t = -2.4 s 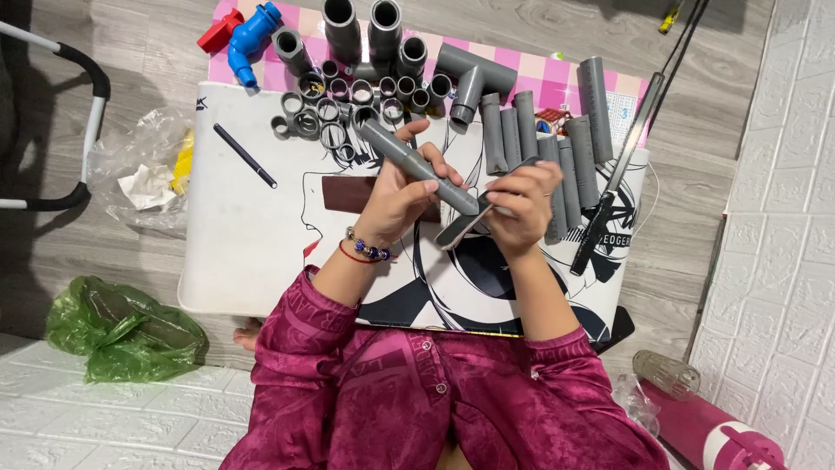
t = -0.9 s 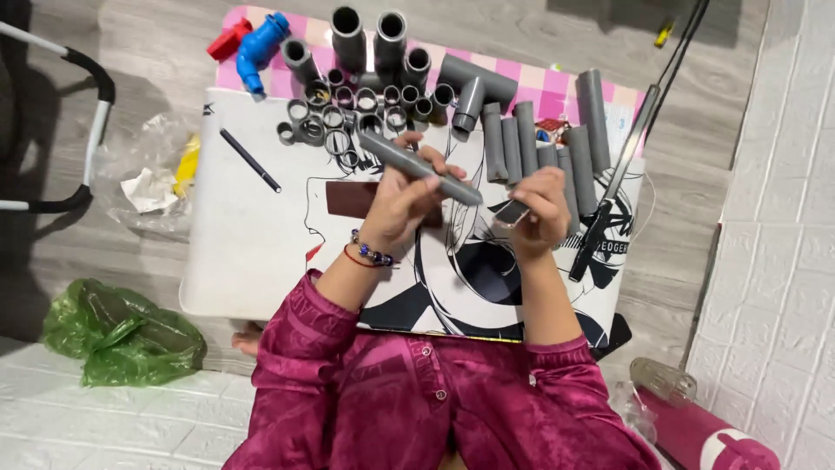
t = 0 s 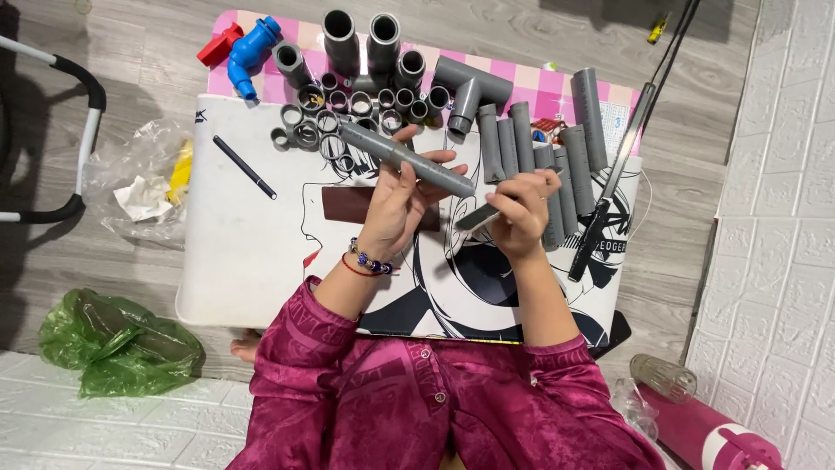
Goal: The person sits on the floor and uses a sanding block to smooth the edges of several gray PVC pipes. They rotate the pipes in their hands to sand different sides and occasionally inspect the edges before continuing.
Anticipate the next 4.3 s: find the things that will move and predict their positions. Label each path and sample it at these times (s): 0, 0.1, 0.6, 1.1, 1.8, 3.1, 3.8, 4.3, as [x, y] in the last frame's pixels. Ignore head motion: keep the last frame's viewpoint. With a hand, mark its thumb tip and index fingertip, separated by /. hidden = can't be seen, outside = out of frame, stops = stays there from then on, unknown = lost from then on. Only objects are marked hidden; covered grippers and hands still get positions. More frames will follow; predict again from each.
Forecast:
gray PVC pipe with tapered tip: [406, 159] [414, 163] [419, 174] [397, 165] [406, 170] [415, 174] stops
long black sanding stick: [502, 202] [502, 201] [527, 208] [534, 209] [534, 189] [539, 221] [506, 205] [475, 215]
left hand: [403, 161]/[412, 130] [412, 168]/[420, 136] [425, 182]/[431, 146] [402, 174]/[404, 133] [415, 178]/[414, 131] [431, 186]/[423, 136] stops
right hand: [490, 204]/[482, 194] [466, 228]/[478, 202] [486, 228]/[508, 203] [508, 224]/[523, 195] [572, 180]/[540, 165] [585, 227]/[552, 222] [562, 190]/[535, 192] [530, 192]/[504, 198]

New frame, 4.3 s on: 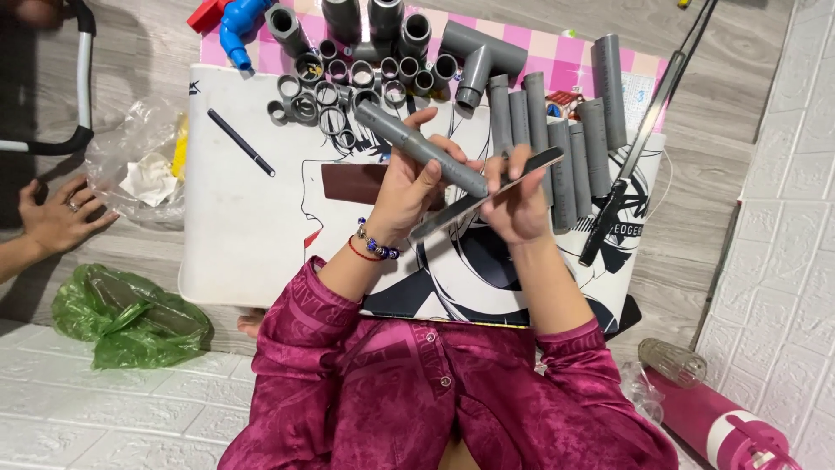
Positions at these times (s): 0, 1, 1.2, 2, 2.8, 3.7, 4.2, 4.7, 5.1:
long black sanding stick: [487, 195] [540, 178] [532, 178] [522, 185] [494, 204] [512, 210] [508, 201] [518, 211] [588, 174]
left hand: [437, 158]/[430, 110] [442, 160]/[423, 110] [447, 162]/[430, 114] [437, 150]/[417, 94] [475, 175]/[439, 112] [453, 156]/[421, 128] [461, 162]/[416, 139] [465, 165]/[418, 150] [459, 153]/[419, 124]
right hand: [548, 171]/[518, 177] [558, 176]/[555, 168] [549, 176]/[545, 167] [542, 165]/[531, 172] [500, 204]/[501, 203] [512, 222]/[514, 213] [506, 222]/[514, 212] [509, 234]/[520, 220] [605, 205]/[607, 191]

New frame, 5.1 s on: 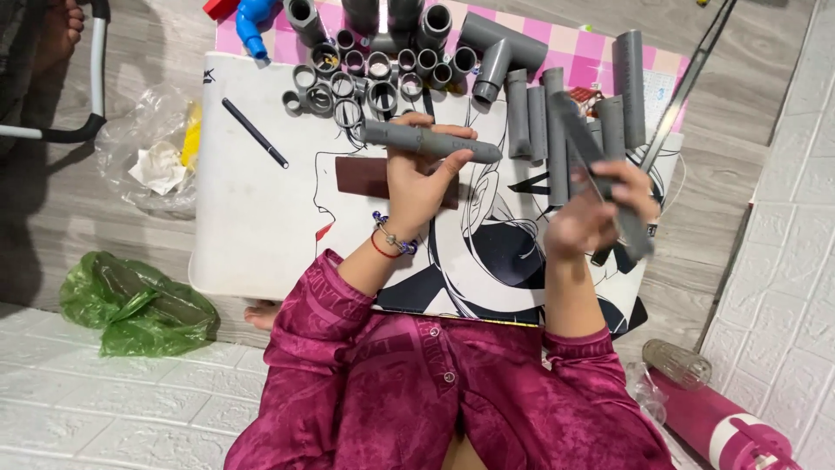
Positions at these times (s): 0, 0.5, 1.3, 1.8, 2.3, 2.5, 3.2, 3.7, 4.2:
gray PVC pipe with tapered tip: [431, 142] [439, 130] [428, 122] [434, 117] [447, 123] [441, 122] [468, 147] [451, 127] [458, 120]
long black sanding stick: [600, 175] [497, 204] [499, 202] [543, 182] [554, 183] [555, 180] [579, 189] [565, 183] [552, 174]
left hand: [469, 150]/[429, 120] [449, 143]/[439, 94] [433, 133]/[421, 86] [435, 133]/[431, 90] [447, 141]/[440, 97] [440, 139]/[432, 95] [475, 187]/[470, 120] [467, 170]/[477, 137] [471, 166]/[480, 126]
right hand: [617, 207]/[619, 192] [474, 201]/[484, 178] [485, 185]/[476, 174] [536, 184]/[553, 154] [552, 189]/[567, 180] [566, 202]/[571, 180] [617, 163]/[603, 158] [591, 178]/[596, 170] [564, 178]/[582, 163]

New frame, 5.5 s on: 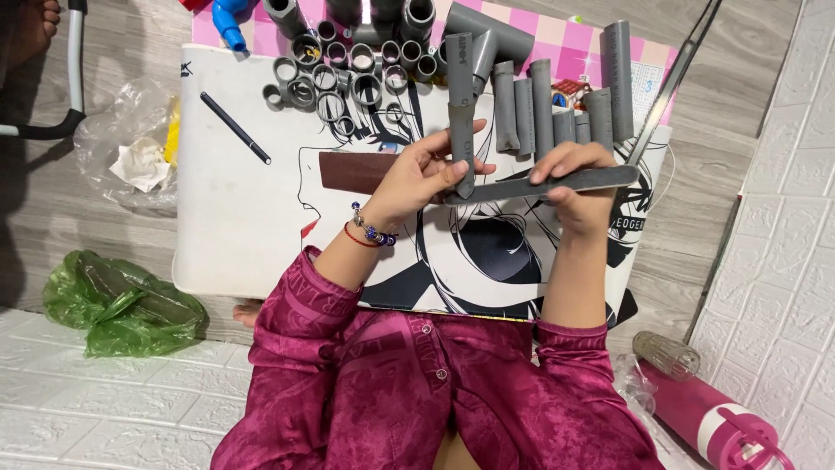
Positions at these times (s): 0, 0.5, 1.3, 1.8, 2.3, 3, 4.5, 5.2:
gray PVC pipe with tapered tip: [461, 115] [453, 107] [444, 101] [435, 96] [454, 106] [461, 111] [457, 115] [473, 121]
long black sanding stick: [541, 185] [562, 183] [541, 185] [580, 180] [554, 186] [556, 182] [508, 200] [512, 200]
left hand: [469, 162]/[480, 119] [466, 156]/[474, 113] [464, 150]/[463, 104] [448, 138]/[456, 104] [465, 153]/[474, 116] [467, 158]/[479, 120] [468, 162]/[476, 120] [473, 164]/[491, 130]
right hand: [545, 193]/[561, 179] [570, 191]/[567, 188] [546, 189]/[543, 190] [613, 168]/[607, 178] [552, 181]/[560, 191] [569, 176]/[568, 182] [464, 192]/[495, 192] [472, 194]/[493, 190]

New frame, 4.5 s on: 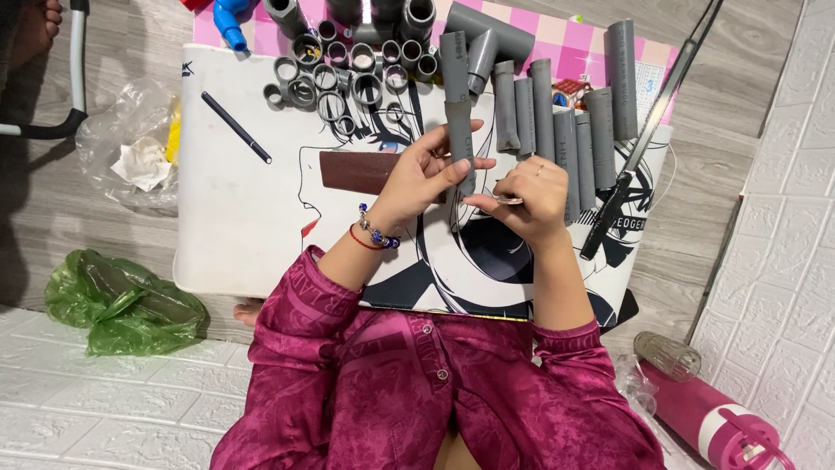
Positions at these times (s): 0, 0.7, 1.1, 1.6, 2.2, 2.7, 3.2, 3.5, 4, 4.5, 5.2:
gray PVC pipe with tapered tip: [458, 115] [474, 121] [464, 114] [428, 150] [469, 193] [493, 206] [442, 176] [451, 183] [443, 176] [417, 153] [442, 187]
long black sanding stick: [509, 200] [513, 200] [507, 203] [531, 191] [533, 187] [534, 184] [562, 182] [542, 160] [514, 149] [529, 155] [482, 163]
left hand: [469, 162]/[477, 120] [474, 164]/[492, 130] [475, 162]/[485, 117] [479, 168]/[464, 146] [505, 188]/[487, 148] [496, 233]/[519, 144] [459, 141]/[474, 136] [457, 145]/[465, 133] [449, 141]/[457, 128] [410, 115]/[419, 107] [460, 157]/[465, 136]
right hand: [465, 192]/[496, 193] [472, 194]/[494, 190] [474, 192]/[486, 185] [496, 166]/[501, 165] [522, 142]/[519, 133] [526, 136]/[521, 139] [600, 162]/[572, 140] [527, 166]/[527, 152] [517, 162]/[498, 131] [549, 162]/[508, 136] [464, 182]/[463, 175]

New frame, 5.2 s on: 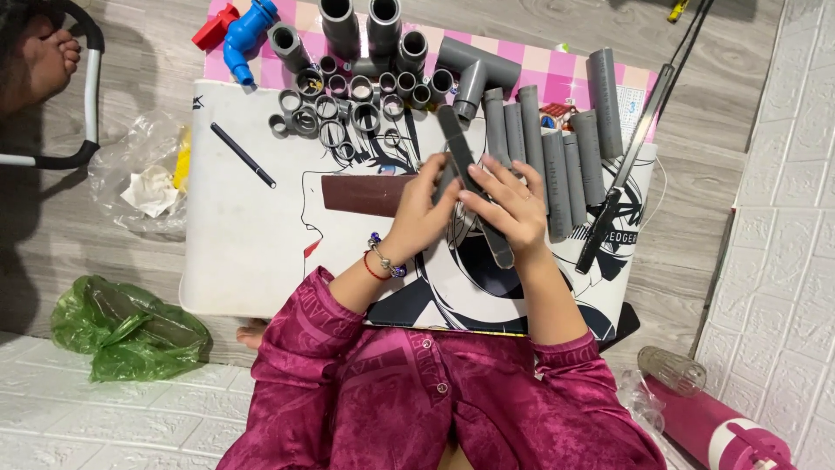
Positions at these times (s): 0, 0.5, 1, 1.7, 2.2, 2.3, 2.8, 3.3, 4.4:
gray PVC pipe with tapered tip: [438, 209] [446, 208] [437, 200] [439, 206] [434, 202] [444, 208] [443, 208] [455, 213] [439, 182]
long black sanding stick: [475, 185] [470, 179] [466, 183] [526, 163] [499, 169] [498, 169] [544, 157] [480, 185] [567, 204]
left hand: [454, 180]/[458, 160] [456, 197]/[451, 166] [448, 189]/[444, 159] [448, 171]/[468, 169] [436, 161]/[459, 172] [449, 171]/[470, 181] [454, 173]/[470, 174] [466, 209]/[464, 177] [442, 147]/[434, 111]
right hand: [459, 204]/[457, 197] [456, 202]/[456, 186] [453, 204]/[453, 191] [562, 175]/[525, 135] [520, 181]/[482, 152] [513, 183]/[478, 152] [551, 169]/[550, 143] [468, 197]/[463, 196] [599, 193]/[566, 180]

